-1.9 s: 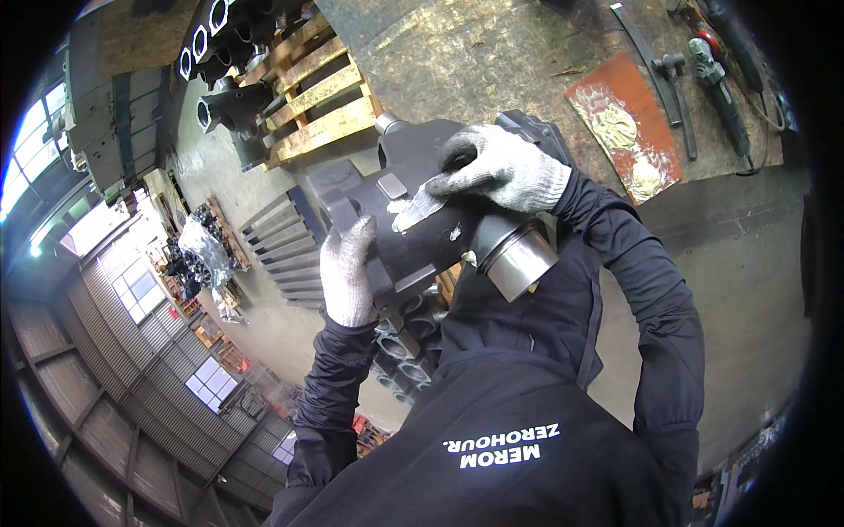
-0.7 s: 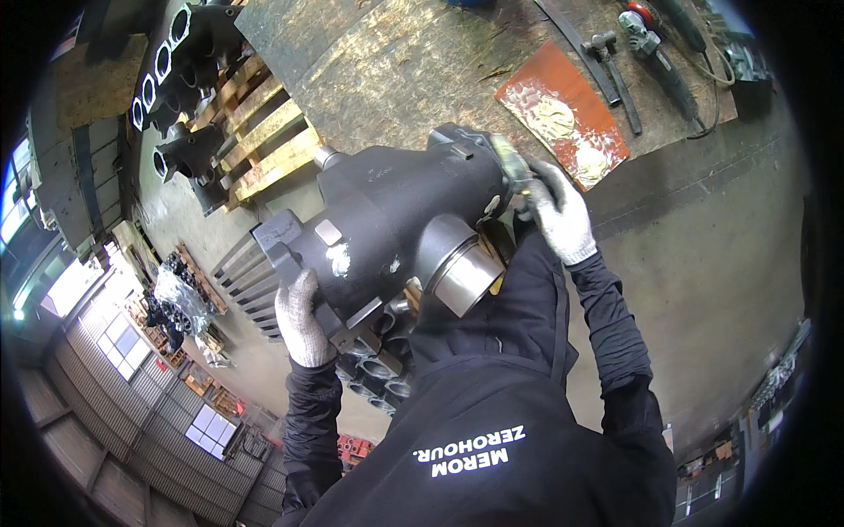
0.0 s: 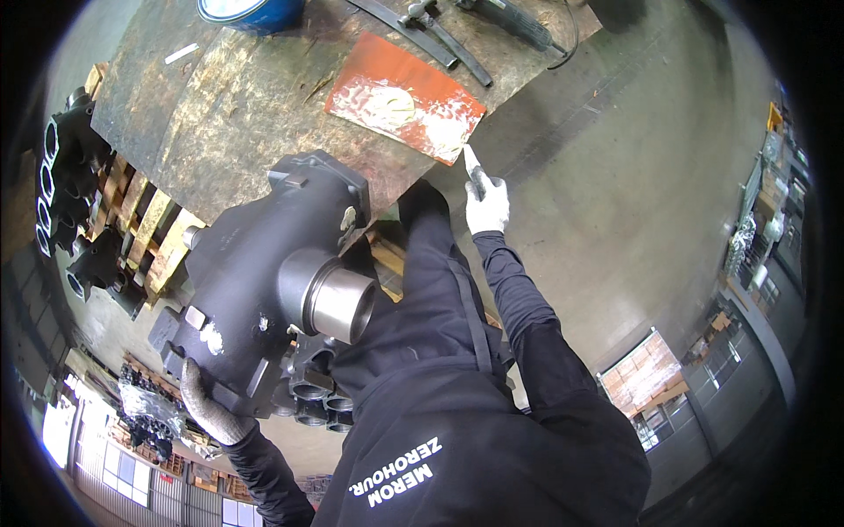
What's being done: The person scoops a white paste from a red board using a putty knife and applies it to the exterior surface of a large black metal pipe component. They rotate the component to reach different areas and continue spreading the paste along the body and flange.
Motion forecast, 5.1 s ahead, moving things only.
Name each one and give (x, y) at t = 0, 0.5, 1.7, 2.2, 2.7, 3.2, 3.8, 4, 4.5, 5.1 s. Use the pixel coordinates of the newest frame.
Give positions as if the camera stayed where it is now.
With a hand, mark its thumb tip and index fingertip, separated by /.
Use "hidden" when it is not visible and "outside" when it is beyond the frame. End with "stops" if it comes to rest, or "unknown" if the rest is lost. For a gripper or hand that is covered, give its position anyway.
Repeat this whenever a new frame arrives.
large black metal pipe housing: (264, 267) (262, 266) (241, 283) (240, 285) (241, 283) (241, 282) (246, 278) (255, 278) (273, 283) (265, 287)
putty knife: (476, 173) (467, 180) (260, 286) (267, 288) (251, 297) (260, 287) (274, 294) (333, 202) (377, 169) (370, 182)
left hand: (187, 365)/(193, 350) (178, 365)/(184, 350) (200, 339)/(207, 325) (205, 345)/(210, 330) (208, 345)/(211, 329) (206, 346)/(210, 330) (221, 358)/(215, 341) (239, 373)/(231, 359) (225, 397)/(207, 371) (219, 403)/(204, 377)
right hand: (469, 187)/(477, 171) (461, 194)/(468, 179) (295, 279)/(262, 280) (302, 276)/(265, 285) (289, 278)/(252, 291) (296, 271)/(259, 285) (309, 279)/(277, 292) (363, 213)/(347, 192) (372, 196)/(382, 185) (362, 208)/(370, 196)

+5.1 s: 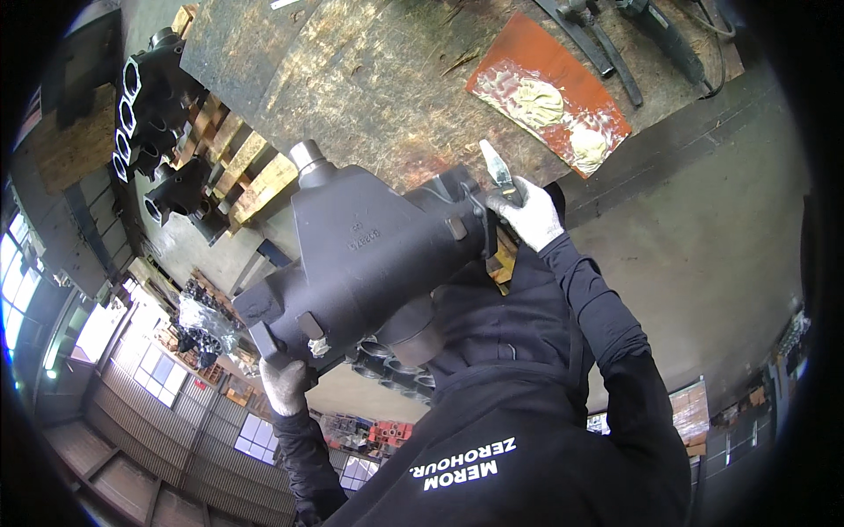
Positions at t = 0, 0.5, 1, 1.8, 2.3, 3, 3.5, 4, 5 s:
large black metal pipe housing: (372, 263) (359, 263) (361, 264) (392, 282) (381, 282) (368, 289) (371, 287) (391, 287) (391, 281)
putty knife: (501, 175) (495, 154) (422, 114) (561, 219) (529, 249) (525, 258) (527, 259) (538, 254) (553, 246)
left hand: (296, 366)/(285, 336) (275, 346)/(276, 339) (315, 357)/(318, 360) (386, 397)/(391, 368) (353, 397)/(350, 380) (358, 393)/(358, 372) (359, 395)/(364, 378) (341, 393)/(277, 376) (331, 362)/(307, 335)
right hand: (489, 201)/(498, 189) (472, 197)/(468, 173) (400, 131)/(391, 101) (542, 237)/(534, 222) (501, 280)/(495, 256) (493, 292)/(496, 269) (498, 293)/(497, 274) (510, 291)/(513, 270) (530, 286)/(533, 257)

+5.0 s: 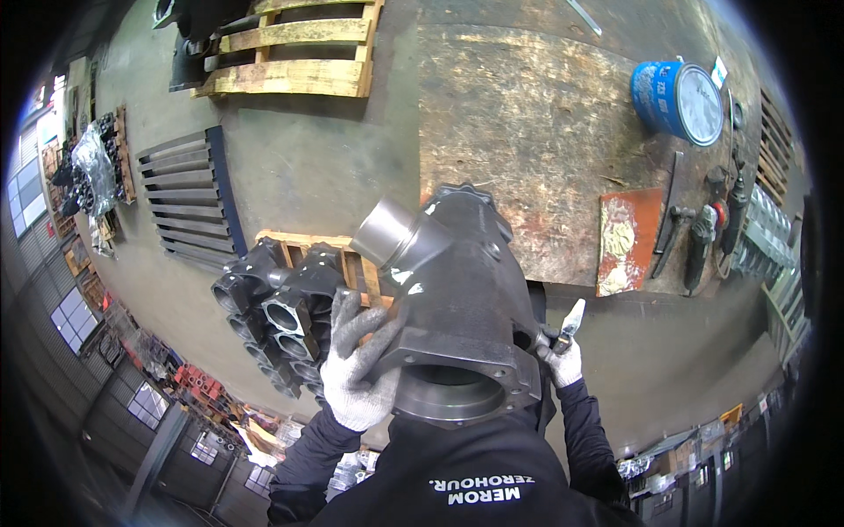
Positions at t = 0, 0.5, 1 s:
large black metal pipe housing: (452, 292) (463, 287) (489, 303)
putty knife: (567, 331) (546, 333) (570, 317)
left hand: (394, 366)/(395, 324) (420, 395)/(441, 356) (411, 380)/(436, 354)
right hand: (535, 351)/(542, 329) (516, 351)/(523, 333) (546, 329)/(554, 318)

